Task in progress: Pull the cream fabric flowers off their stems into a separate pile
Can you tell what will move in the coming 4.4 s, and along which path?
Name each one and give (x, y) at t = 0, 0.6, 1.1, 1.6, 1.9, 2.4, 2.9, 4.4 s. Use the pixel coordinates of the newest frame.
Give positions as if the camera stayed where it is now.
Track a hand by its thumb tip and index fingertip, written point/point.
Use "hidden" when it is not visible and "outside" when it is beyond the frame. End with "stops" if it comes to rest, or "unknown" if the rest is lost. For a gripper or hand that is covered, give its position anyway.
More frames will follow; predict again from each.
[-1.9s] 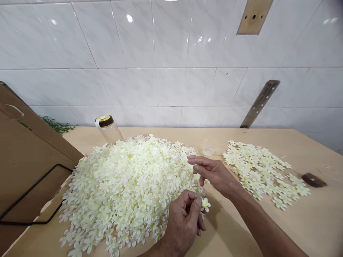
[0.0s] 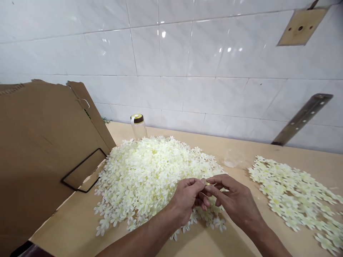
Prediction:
left hand: (208, 180)/(209, 191) (210, 181)/(211, 189) (213, 184)/(210, 188) (209, 185)/(207, 188) (210, 187)/(209, 191) (209, 187)/(208, 190) (211, 183)/(210, 188) (209, 183)/(208, 188)
right hand: (208, 186)/(206, 184) (213, 181)/(209, 186) (213, 178)/(210, 187) (217, 175)/(216, 186) (226, 170)/(225, 182) (214, 183)/(210, 179) (213, 182)/(211, 187) (211, 183)/(209, 180)

